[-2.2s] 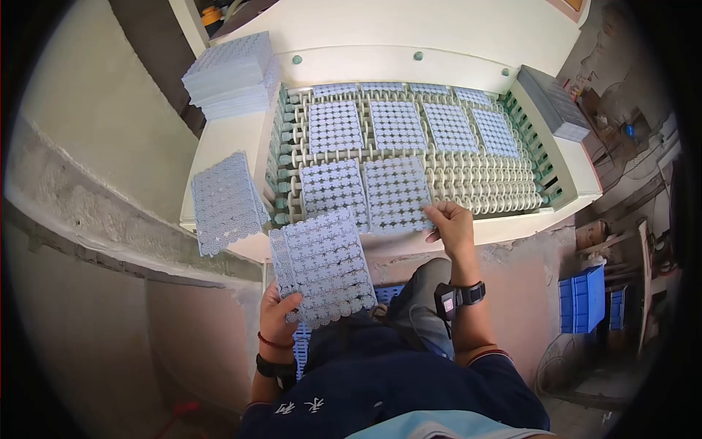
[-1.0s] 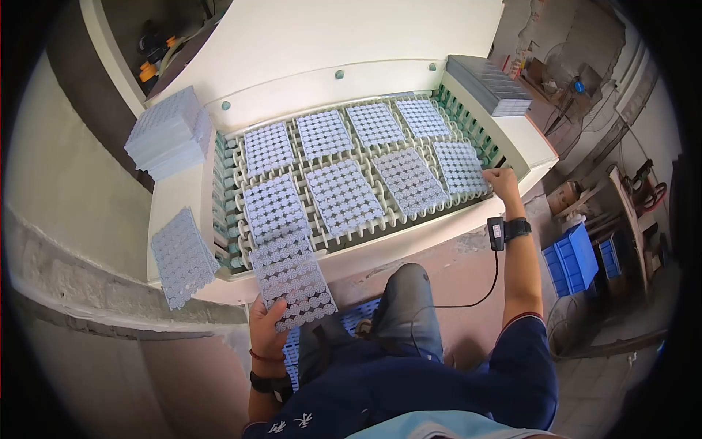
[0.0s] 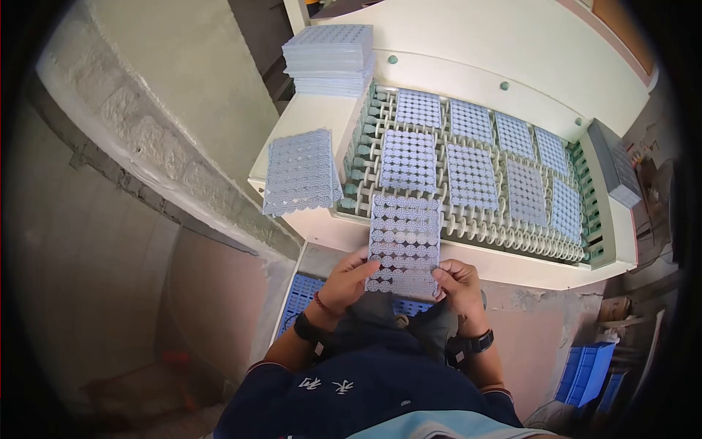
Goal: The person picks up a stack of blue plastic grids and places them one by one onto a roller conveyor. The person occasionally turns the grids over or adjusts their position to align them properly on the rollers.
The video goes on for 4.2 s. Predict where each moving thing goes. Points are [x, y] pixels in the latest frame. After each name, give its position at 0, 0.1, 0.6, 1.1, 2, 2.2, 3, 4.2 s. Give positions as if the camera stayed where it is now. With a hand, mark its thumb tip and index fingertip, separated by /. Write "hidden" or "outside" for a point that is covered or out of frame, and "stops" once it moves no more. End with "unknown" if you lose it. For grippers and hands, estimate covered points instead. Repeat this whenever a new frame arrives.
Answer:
stack of blue plastic grids: [404, 246] [408, 228] [304, 170] [393, 215] hidden hidden hidden hidden
blue plastic grid: hidden hidden hidden hidden [408, 206] [402, 200] [423, 128] [423, 128]
blue plastic grid: hidden hidden hidden hidden [481, 219] [481, 216] [482, 181] [482, 181]
blue plastic grid: hidden hidden hidden hidden [529, 233] [553, 222] stops
left hand: [373, 261]/[388, 244] [338, 248]/[360, 235] [258, 200]/[281, 197] [353, 242]/[360, 231] [409, 249]/[417, 223] [399, 237]/[406, 217] [395, 57]/[380, 29] [311, 47]/[314, 51]
right hand: [435, 272]/[431, 271] [440, 255]/[435, 256] [337, 180]/[340, 184] [430, 241]/[425, 240] [541, 254]/[548, 248] [479, 252]/[484, 233] [494, 288]/[498, 281] [502, 307]/[505, 304]

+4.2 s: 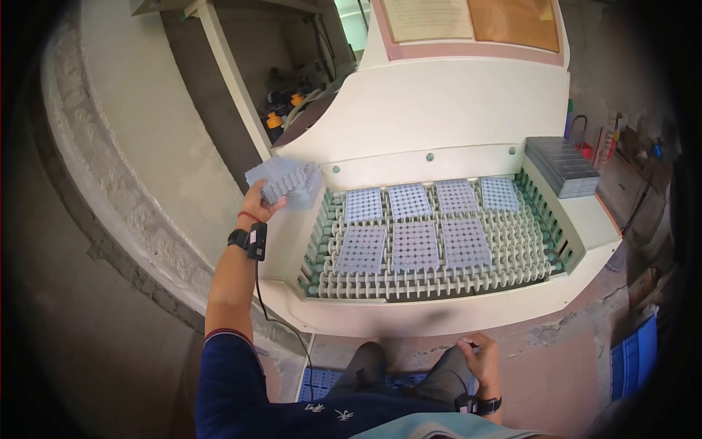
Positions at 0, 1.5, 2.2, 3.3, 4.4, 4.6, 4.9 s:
thick stack of blue plastic grids: [280, 179] [265, 269] stops
stack of blue plastic grids: hidden [332, 265] [378, 300] [336, 317] [339, 301] [338, 308] [355, 304]
blue plastic grid: hidden hidden [412, 273] [451, 191] stops
blue plastic grid: hidden hidden hidden [339, 264] [332, 228] stops
blue plastic grid: hidden hidden hidden hidden [370, 241] [379, 227] [379, 227]
blue plastic grid: hidden hidden hidden hidden hidden [423, 236] [425, 221]
left hand: [266, 178]/[270, 179] [262, 330]/[267, 309] [362, 311]/[369, 292] [316, 321]/[326, 310] [324, 306]/[331, 296] [315, 311]/[327, 302] [334, 309]/[343, 297]
right hand: [460, 343]/[463, 341] [357, 268]/[354, 274] [453, 283]/[453, 289] [397, 296]/[398, 301] [426, 256]/[428, 262] [462, 243]/[469, 245] [466, 254]/[471, 251]

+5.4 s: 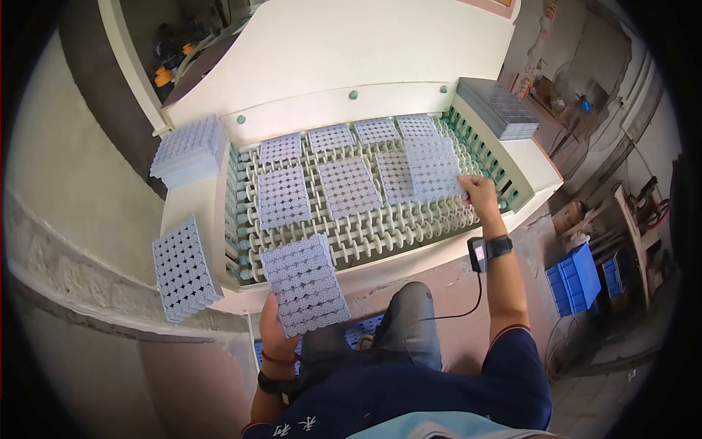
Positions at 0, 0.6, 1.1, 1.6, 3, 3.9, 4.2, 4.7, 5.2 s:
stack of blue plastic grids: [305, 285] [318, 282] [317, 274] hidden hidden hidden hidden hidden hidden
stack of blue plastic grids: hidden hidden hidden hidden hidden [226, 248] [315, 273] [337, 281] [290, 309]
blue plastic grid: [433, 169] [403, 175] stops
blue plastic grid: hidden hidden hidden [279, 237] hidden [279, 188] stops
blue plastic grid: hidden hidden hidden [311, 252] [343, 186] stops
blue plastic grid: hidden hidden hidden [398, 221] [400, 176] stops
left hand: [274, 295]/[290, 280] [288, 296]/[300, 283] [287, 284]/[296, 274] [323, 284]/[303, 255] [181, 339]/[153, 335] [225, 324]/[193, 303] [241, 308]/[273, 286] [328, 310]/[321, 290] [272, 338]/[272, 307]
right hand: [462, 178]/[459, 183] [361, 286]/[361, 283] [359, 275]/[359, 276] [426, 225]/[427, 227] [328, 247]/[324, 245] [252, 240]/[251, 243] [353, 270]/[346, 272] [370, 288]/[368, 288] [399, 256]/[397, 261]

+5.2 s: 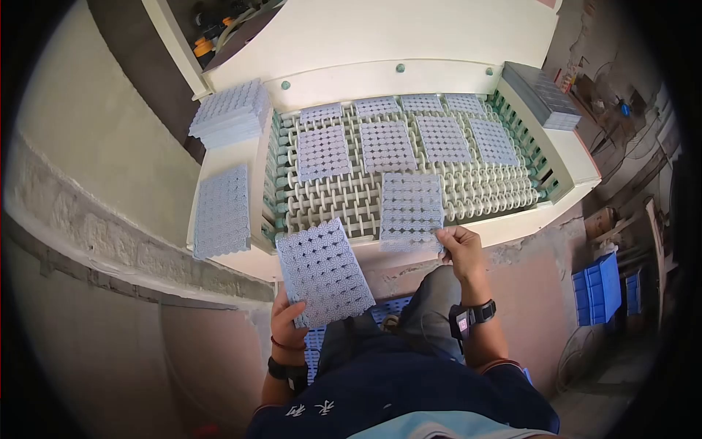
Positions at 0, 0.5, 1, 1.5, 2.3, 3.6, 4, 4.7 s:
stack of blue plastic grids: [324, 274] [319, 276] [327, 268] [338, 263] [340, 277] [338, 290] [324, 287] [335, 271]
blue plastic grid: [411, 212] [333, 192] stops
blue plastic grid: hidden hidden [396, 199] [393, 141] stops
blue plastic grid: hidden hidden hidden [461, 181] [435, 119] stops
blue plastic grid: hidden hidden hidden hidden [512, 166] [496, 134] stops
blue plastic grid: hidden hidden hidden hidden hidden [378, 259] [369, 225] [338, 183]
left hand: [301, 303]/[305, 270] [302, 308]/[297, 278] [310, 293]/[311, 263] [319, 291]/[318, 262] [312, 305]/[321, 269] [323, 302]/[326, 273] [288, 315]/[304, 281] [307, 298]/[313, 268]
right hand: [439, 230]/[437, 235] [368, 231]/[371, 231] [424, 205]/[424, 209] [481, 193]/[484, 189] [527, 181]/[529, 181] [405, 272]/[402, 276] [406, 240]/[404, 244] [435, 212]/[440, 209]

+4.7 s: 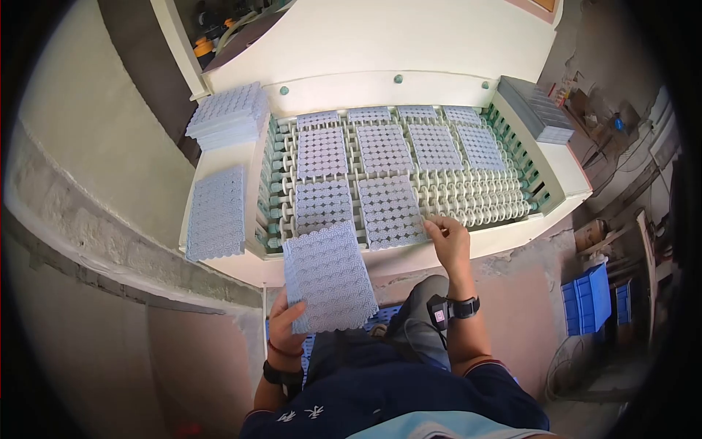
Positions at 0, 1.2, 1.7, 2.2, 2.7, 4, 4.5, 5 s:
stack of blue plastic grids: [329, 278] [332, 279] [324, 283] [332, 282] [338, 266] hidden hidden hidden
blue plastic grid: [392, 211] [371, 143] stops
blue plastic grid: hidden [448, 184] [448, 184] [442, 172] [429, 149] stops
blue plastic grid: hidden [509, 186] [505, 177] [455, 129] stops
blue plastic grid: hidden hidden hidden hidden hidden [329, 219] [330, 212] [304, 199]
blue plastic grid: hidden hidden hidden hidden hidden [468, 206] [464, 196] [432, 184]
blue plastic grid: hidden hidden hidden hidden [403, 222] [511, 203] [501, 189] [501, 189]
left hand: [301, 305]/[307, 275] [312, 299]/[315, 272] [305, 305]/[306, 278] [305, 305]/[312, 276] [314, 291]/[321, 266] [331, 240]/[309, 218] [337, 249]/[323, 224] [228, 287]/[210, 275]
right hand: [429, 222]/[433, 219] [516, 198]/[520, 196] [481, 184]/[489, 174] [456, 190]/[474, 188] [440, 231]/[440, 234] [531, 213]/[531, 217] [457, 229]/[464, 210] [413, 230]/[418, 211]

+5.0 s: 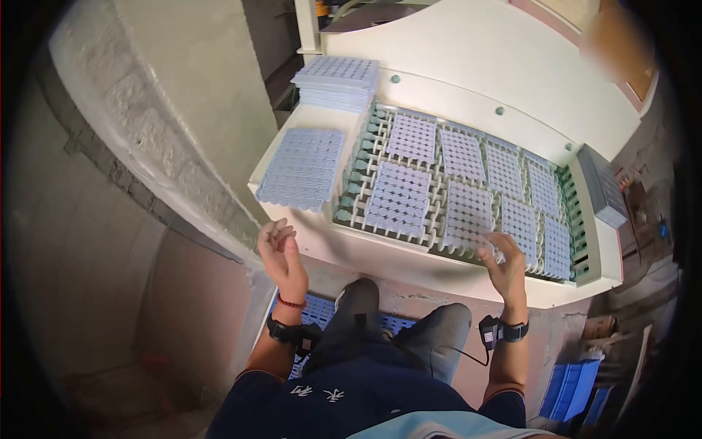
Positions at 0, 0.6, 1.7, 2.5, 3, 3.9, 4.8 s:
thick stack of blue plastic grids: [301, 168] [312, 169] [386, 263] [363, 275] [384, 262] [371, 269] [380, 271]
blue plastic grid: hidden hidden hidden [413, 229] [411, 193] stops
blue plastic grid: hidden hidden hidden hidden hidden [552, 250] [549, 232]
left hand: [290, 239]/[275, 222] [291, 227]/[265, 203] [364, 275]/[378, 260] [332, 286]/[348, 259] [361, 272]/[365, 246] [344, 278]/[366, 253] [387, 286]/[394, 255]
right hand: [479, 252]/[489, 236] [332, 176]/[334, 188] [411, 289]/[409, 283] [434, 260]/[430, 262] [418, 278]/[416, 279] [569, 266]/[571, 266] [417, 291]/[411, 294]

